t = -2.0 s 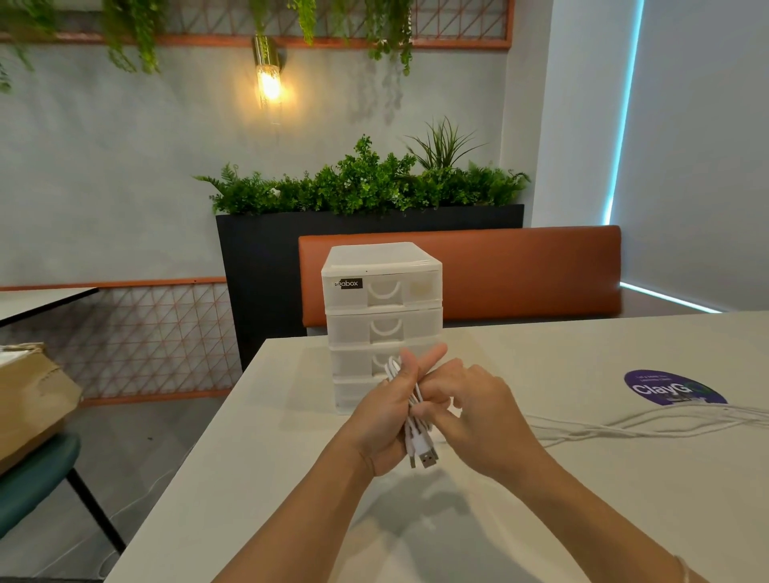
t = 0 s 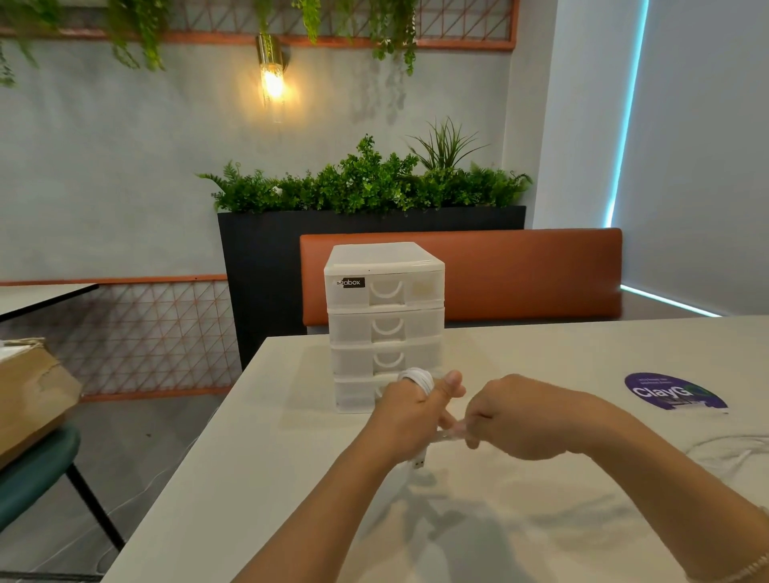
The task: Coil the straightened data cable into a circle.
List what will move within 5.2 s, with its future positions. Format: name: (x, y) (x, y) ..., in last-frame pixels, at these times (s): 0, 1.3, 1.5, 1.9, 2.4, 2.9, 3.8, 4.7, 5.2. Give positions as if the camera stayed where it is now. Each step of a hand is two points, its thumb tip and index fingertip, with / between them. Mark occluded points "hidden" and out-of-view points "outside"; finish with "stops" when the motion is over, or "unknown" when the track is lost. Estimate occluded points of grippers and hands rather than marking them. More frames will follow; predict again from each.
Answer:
bunch of white USB data cables: (421, 403) (425, 435) (417, 431) (418, 436) (398, 399) (353, 381) (410, 405) (457, 441) (451, 448)
left hand: (456, 366)/(471, 392) (447, 355)/(443, 420) (426, 348)/(431, 420) (441, 374)/(454, 408) (384, 335)/(434, 350) (362, 326)/(389, 350) (408, 346)/(442, 350) (465, 369)/(486, 461) (498, 414)/(478, 451)
right hand: (468, 417)/(466, 445) (470, 303)/(457, 322) (412, 346)/(397, 392) (405, 338)/(442, 391) (419, 362)/(425, 398) (660, 371)/(679, 383) (421, 416)/(427, 444) (447, 389)/(480, 404) (432, 352)/(470, 393)

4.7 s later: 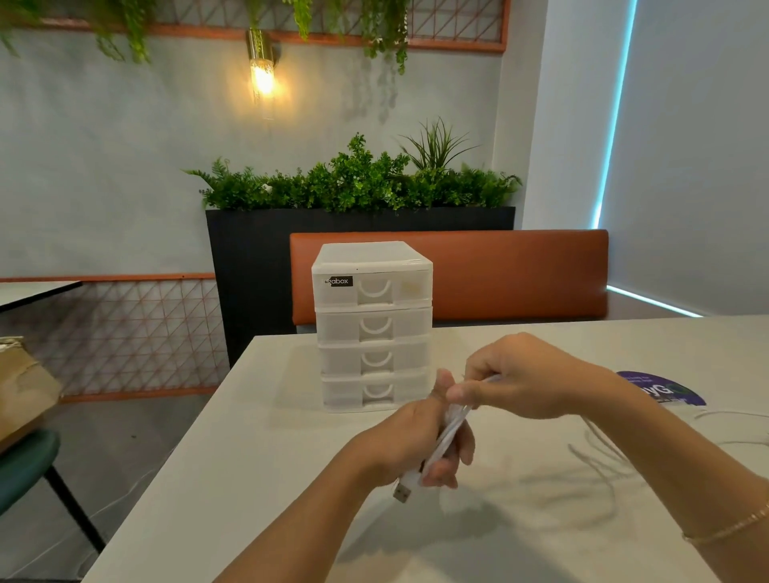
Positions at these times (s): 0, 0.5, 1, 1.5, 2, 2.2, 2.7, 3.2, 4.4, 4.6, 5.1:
bunch of white USB data cables: (442, 439) (436, 446) (425, 429) (431, 428) (427, 415) (428, 415) (396, 385) (394, 391) (386, 381) (392, 387) (397, 397)
left hand: (451, 367)/(471, 459) (483, 412)/(462, 448) (460, 369)/(441, 418) (450, 375)/(457, 419) (417, 348)/(442, 392) (401, 337)/(422, 391) (374, 323)/(378, 377) (382, 335)/(384, 387) (375, 325)/(373, 380) (376, 327)/(371, 381) (390, 337)/(389, 393)
right hand: (433, 388)/(465, 402) (418, 351)/(456, 392) (429, 345)/(429, 396) (433, 340)/(439, 386) (425, 328)/(427, 376) (424, 328)/(428, 377) (505, 362)/(506, 402) (576, 364)/(596, 373) (596, 393)/(600, 379) (619, 407)/(600, 378) (547, 297)/(536, 310)

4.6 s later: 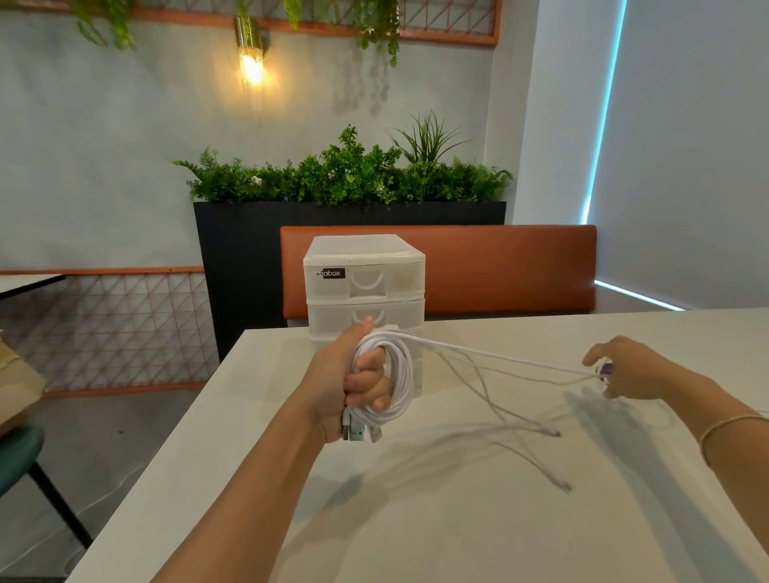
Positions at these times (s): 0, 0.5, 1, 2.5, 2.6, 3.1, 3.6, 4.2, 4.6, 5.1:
bunch of white USB data cables: (384, 379) (389, 388) (388, 375) (361, 294) (366, 294) (381, 308) (385, 313) (407, 364) (392, 376) (421, 391)
left hand: (369, 318)/(364, 371) (383, 328)/(382, 383) (373, 315)/(378, 369) (324, 243)/(336, 283) (330, 242)/(342, 284) (346, 255)/(354, 296) (354, 260)/(362, 302) (385, 296)/(396, 350) (387, 312)/(389, 369) (410, 316)/(419, 385)
right hand: (606, 396)/(588, 368) (537, 288)/(527, 301) (538, 240)/(548, 287) (666, 265)/(667, 282) (663, 239)/(655, 242) (596, 303)/(600, 301) (616, 335)/(651, 338) (427, 301)/(403, 350) (428, 374)/(443, 381) (458, 322)/(451, 346)

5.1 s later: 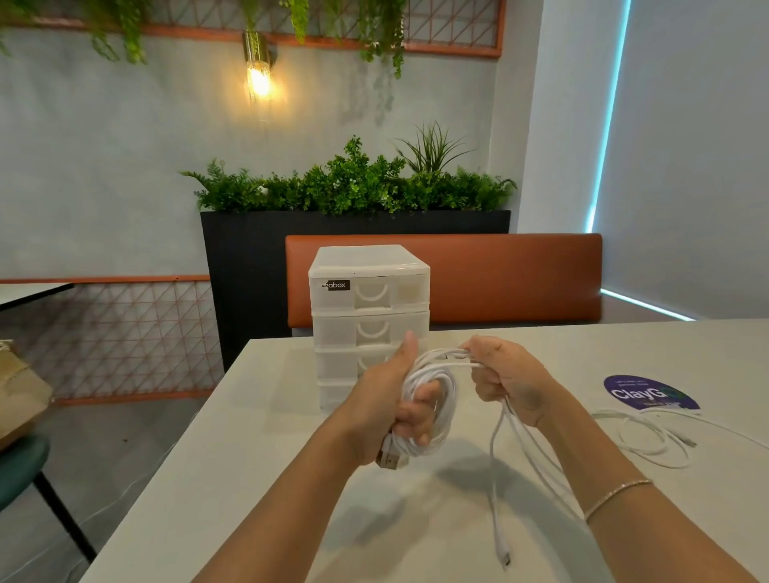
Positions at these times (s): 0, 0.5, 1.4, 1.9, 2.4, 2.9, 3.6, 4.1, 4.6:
bunch of white USB data cables: (427, 406) (387, 375) (402, 382) (428, 420) (441, 430) (435, 414) (420, 417) (416, 416) (423, 422)
left hand: (415, 330)/(425, 401) (345, 316)/(368, 360) (450, 376)/(413, 399) (413, 340)/(449, 417) (461, 384)/(471, 428) (409, 338)/(447, 404) (422, 358)/(425, 413) (418, 358)/(421, 412) (422, 358)/(427, 419)
right hand: (463, 335)/(456, 360) (428, 352)/(430, 389) (414, 447)/(417, 453) (423, 365)/(433, 392) (435, 356)/(443, 363) (434, 326)/(463, 375) (458, 369)/(456, 369) (451, 345)/(436, 348) (445, 338)/(437, 339)

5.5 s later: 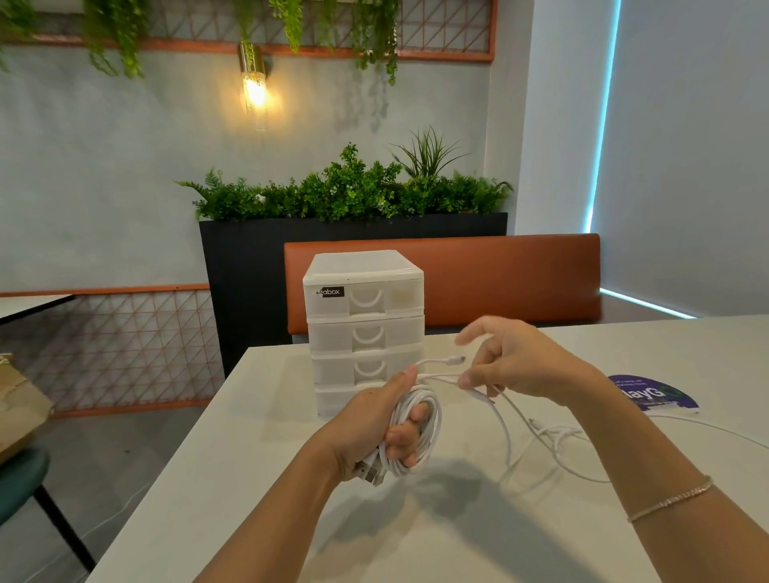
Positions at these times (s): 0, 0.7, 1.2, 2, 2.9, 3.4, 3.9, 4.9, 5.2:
bunch of white USB data cables: (411, 428) (409, 423) (416, 429) (408, 419) (394, 396) (406, 400) (422, 428) (414, 429) (421, 437)
left hand: (415, 365)/(419, 423) (425, 371)/(414, 417) (430, 381)/(418, 427) (391, 346)/(405, 405) (377, 338)/(398, 376) (443, 376)/(430, 422) (455, 414)/(426, 455) (413, 369)/(410, 410) (393, 356)/(419, 426)
right hand: (449, 382)/(449, 345) (439, 350)/(427, 360) (441, 322)/(442, 322) (419, 334)/(434, 375) (408, 445)/(408, 436) (422, 418)/(432, 418) (495, 376)/(500, 363) (437, 314)/(431, 305) (400, 356)/(400, 363)

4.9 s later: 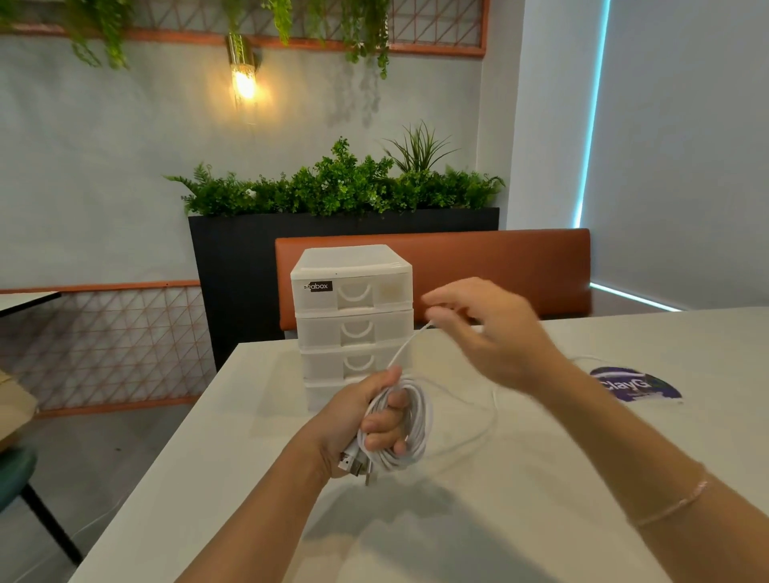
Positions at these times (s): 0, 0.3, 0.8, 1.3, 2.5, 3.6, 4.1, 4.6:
bunch of white USB data cables: (400, 423) (407, 430) (422, 446) (414, 442) (416, 411) (391, 417) (425, 447) (423, 401)
left hand: (400, 363)/(396, 405) (380, 350)/(405, 420) (441, 480)/(445, 442) (411, 371)/(424, 427) (416, 367)/(424, 404) (382, 350)/(389, 401) (467, 387)/(437, 435) (439, 409)/(431, 400)
right hand: (423, 308)/(418, 299) (385, 350)/(388, 358) (399, 330)/(423, 364) (407, 353)/(447, 399) (421, 335)/(420, 377) (447, 340)/(453, 348) (434, 340)/(443, 351) (441, 384)/(449, 403)

